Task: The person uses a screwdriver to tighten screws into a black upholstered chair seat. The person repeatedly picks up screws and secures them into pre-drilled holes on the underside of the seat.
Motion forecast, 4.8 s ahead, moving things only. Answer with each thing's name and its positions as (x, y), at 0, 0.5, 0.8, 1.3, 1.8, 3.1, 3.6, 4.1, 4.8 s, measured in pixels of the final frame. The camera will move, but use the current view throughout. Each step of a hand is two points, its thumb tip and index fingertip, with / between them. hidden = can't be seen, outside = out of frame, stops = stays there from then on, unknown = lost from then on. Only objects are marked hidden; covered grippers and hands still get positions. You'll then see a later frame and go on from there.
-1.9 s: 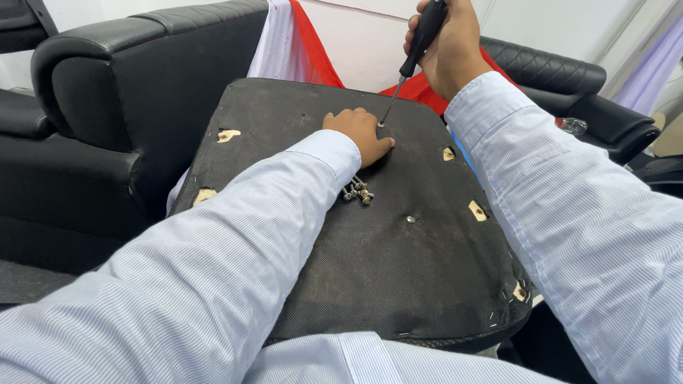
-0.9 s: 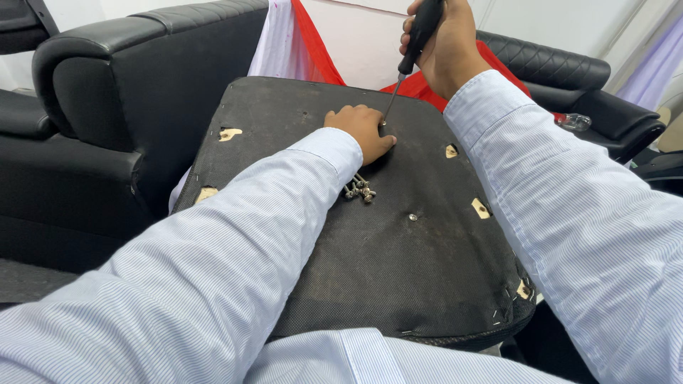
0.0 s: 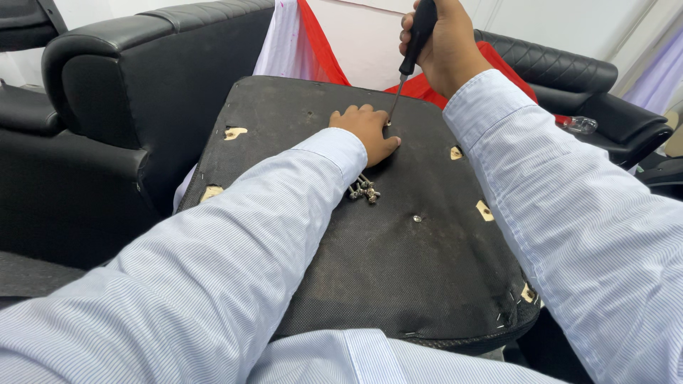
left hand: (399, 142)/(383, 125) (400, 142)/(383, 126) (400, 143)/(383, 126) (399, 142)/(383, 127) (399, 142)/(366, 116) stops
right hand: outside/(419, 9) outside/(416, 12) outside/(425, 15) outside/(426, 11) outside/(432, 13) outside/(429, 16) outside/(423, 12) outside/(436, 13) outside/(432, 17)

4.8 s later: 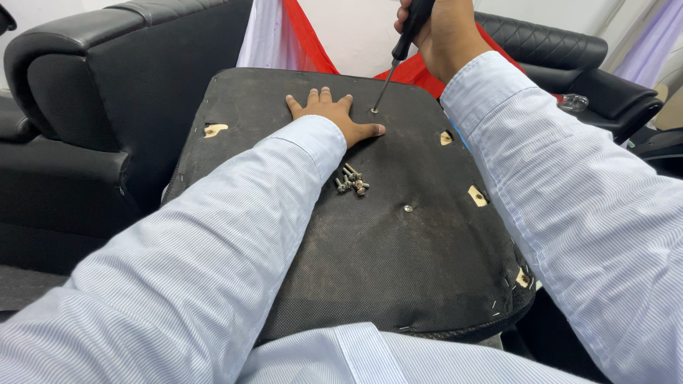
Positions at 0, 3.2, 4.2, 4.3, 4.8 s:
left hand: (385, 130)/(349, 99) (386, 130)/(348, 99) (385, 131)/(348, 101) (386, 131)/(348, 100) (384, 132)/(372, 102)
right hand: outside outside/(402, 3) outside/(412, 4) outside/(415, 7) outside/(431, 14)

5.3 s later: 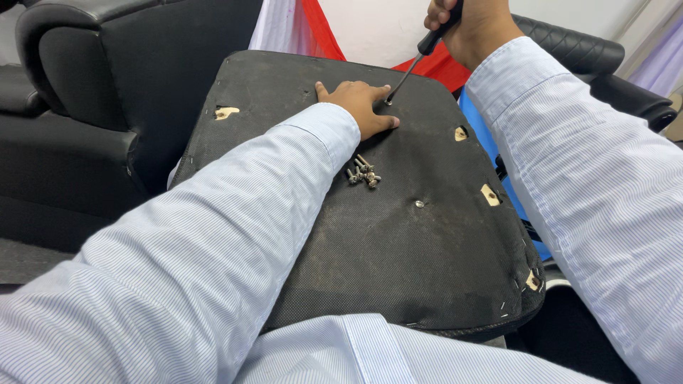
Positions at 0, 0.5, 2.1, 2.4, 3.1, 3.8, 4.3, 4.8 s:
black-handled screwdriver: (427, 46) (423, 43) hidden (414, 36) (416, 39) (408, 36) (407, 33) (416, 34)

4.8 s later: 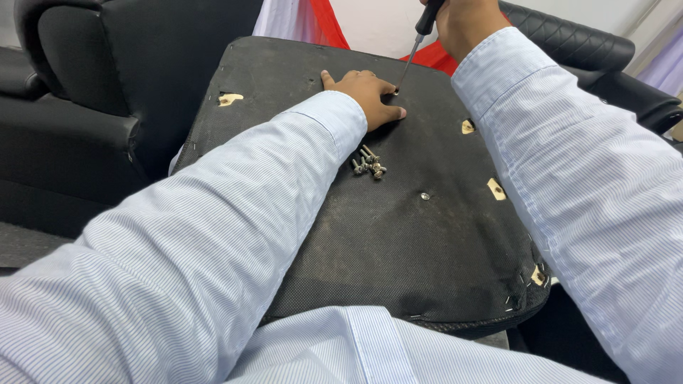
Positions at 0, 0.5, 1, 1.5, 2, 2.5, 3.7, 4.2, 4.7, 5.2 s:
right hand: outside outside outside outside outside outside outside (479, 3)/(470, 2) (468, 3)/outside (457, 4)/outside

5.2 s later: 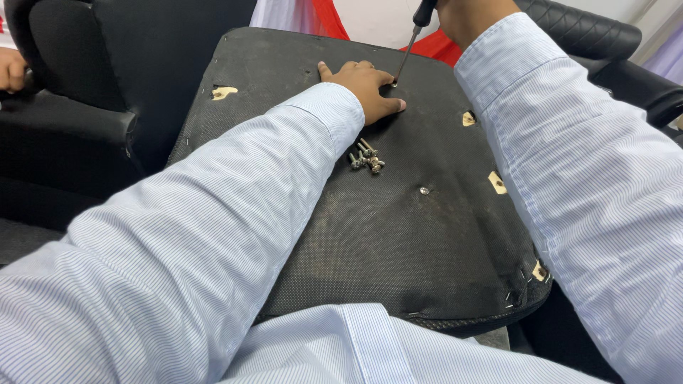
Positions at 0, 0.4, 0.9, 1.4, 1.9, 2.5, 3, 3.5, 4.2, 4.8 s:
black-handled screwdriver: (422, 18) (432, 17) (437, 23) (427, 18) stops
right hand: outside outside (486, 0)/outside outside outside outside outside outside outside (451, 5)/(452, 5)

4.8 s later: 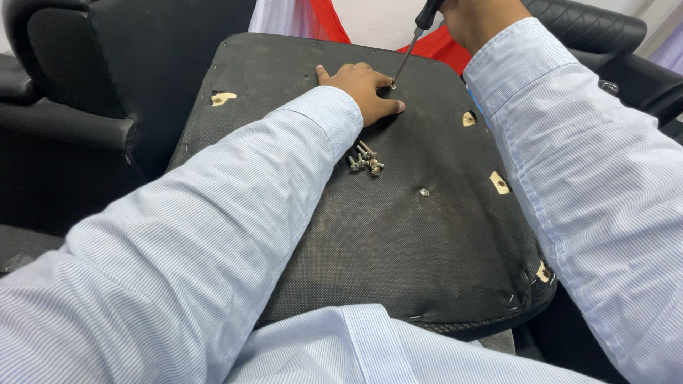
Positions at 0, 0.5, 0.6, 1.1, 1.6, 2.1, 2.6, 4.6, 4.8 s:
black-handled screwdriver: (425, 20) (429, 21) (427, 21) (407, 19) (421, 23) (420, 19) (421, 21) (421, 22) hidden
right hand: (448, 8)/(449, 8) outside outside/(448, 2) outside/(426, 4) outside outside outside outside unknown

